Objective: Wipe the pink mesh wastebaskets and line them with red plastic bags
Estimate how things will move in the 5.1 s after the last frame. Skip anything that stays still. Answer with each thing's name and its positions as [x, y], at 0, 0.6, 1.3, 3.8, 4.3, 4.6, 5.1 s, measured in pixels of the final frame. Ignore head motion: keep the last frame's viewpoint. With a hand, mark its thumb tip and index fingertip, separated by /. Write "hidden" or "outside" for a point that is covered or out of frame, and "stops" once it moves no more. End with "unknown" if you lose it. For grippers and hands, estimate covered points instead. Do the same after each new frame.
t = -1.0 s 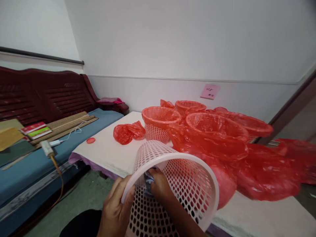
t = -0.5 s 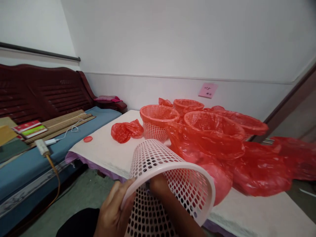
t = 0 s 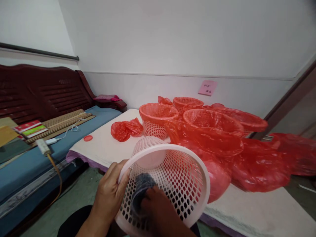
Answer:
pink mesh wastebasket: [160, 183] [159, 177] [160, 183] [161, 181] [161, 176] [162, 180] [162, 180]
gray-blue cleaning cloth: [142, 192] [155, 199] [135, 188] hidden [145, 161] [145, 164] [146, 171]
left hand: [128, 171]/[131, 161] [134, 155]/[137, 149] [121, 181]/[124, 176] [131, 180]/[132, 170] [133, 177]/[133, 168] [131, 179]/[132, 169] [129, 176]/[129, 167]
right hand: [140, 210]/[142, 208] [153, 220]/[151, 211] [136, 208]/[130, 198] unknown

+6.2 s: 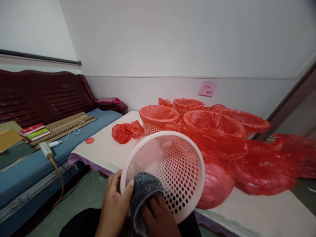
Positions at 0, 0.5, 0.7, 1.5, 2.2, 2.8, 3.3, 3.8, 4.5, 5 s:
pink mesh wastebasket: [160, 172] [160, 182] [163, 185] [159, 186] [159, 181] [155, 176] [164, 188] [162, 188] [151, 181] [145, 181]
gray-blue cleaning cloth: [144, 195] [154, 183] [154, 177] [151, 180] [144, 205] [134, 193] [146, 178] [149, 181] [166, 186] [178, 189]
left hand: [131, 174]/[127, 168] [128, 191]/[131, 187] [133, 194]/[134, 185] [127, 176]/[130, 175] [128, 162]/[126, 164] [120, 185]/[126, 183] [130, 194]/[131, 186] [127, 196]/[130, 181] [119, 188]/[117, 182] unknown
right hand: [141, 216]/[136, 205] [154, 194]/[152, 193] [157, 186]/[155, 175] [152, 189]/[151, 190] [145, 225]/[140, 211] [135, 221]/[129, 203] [151, 180]/[144, 172] [150, 176]/[146, 167] unknown

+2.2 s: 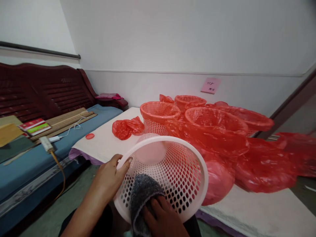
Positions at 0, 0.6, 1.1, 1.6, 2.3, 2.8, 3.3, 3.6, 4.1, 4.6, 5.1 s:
pink mesh wastebasket: [159, 176] [156, 171] [165, 184] [163, 184] [151, 177] [146, 177] [138, 176] [138, 181] [163, 176] [154, 177] [152, 176]
gray-blue cleaning cloth: [144, 199] [134, 188] [146, 173] [150, 176] [166, 181] [179, 185] [163, 178] [148, 182] [148, 176] [167, 166] [126, 180]
left hand: [129, 157]/[126, 159] [120, 180]/[126, 177] [130, 189]/[132, 181] [127, 190]/[131, 176] [120, 182]/[118, 177] unknown
right hand: [145, 218]/[140, 205] [135, 215]/[129, 197] [151, 176]/[145, 167] [151, 172]/[146, 163] unknown

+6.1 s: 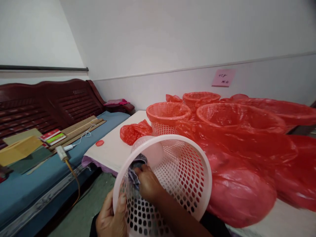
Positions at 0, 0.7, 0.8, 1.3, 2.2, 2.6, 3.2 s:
pink mesh wastebasket: [160, 181] [165, 185] [166, 184] [167, 186] [169, 186] [150, 168] [161, 158]
gray-blue cleaning cloth: [137, 170] [161, 185] [169, 179] [172, 188] [155, 167] [148, 192] [147, 198]
left hand: [123, 193]/[120, 188] [129, 184]/[124, 178] [129, 182]/[125, 177] [129, 181]/[126, 176] [134, 183]/[130, 178] [116, 168]/[113, 170] [127, 177]/[119, 161]
right hand: [141, 183]/[135, 172] [165, 196]/[165, 197] [171, 193]/[173, 195] [180, 198]/[181, 199] [155, 176]/[152, 175] [156, 203]/[153, 199] [154, 214]/[151, 201]

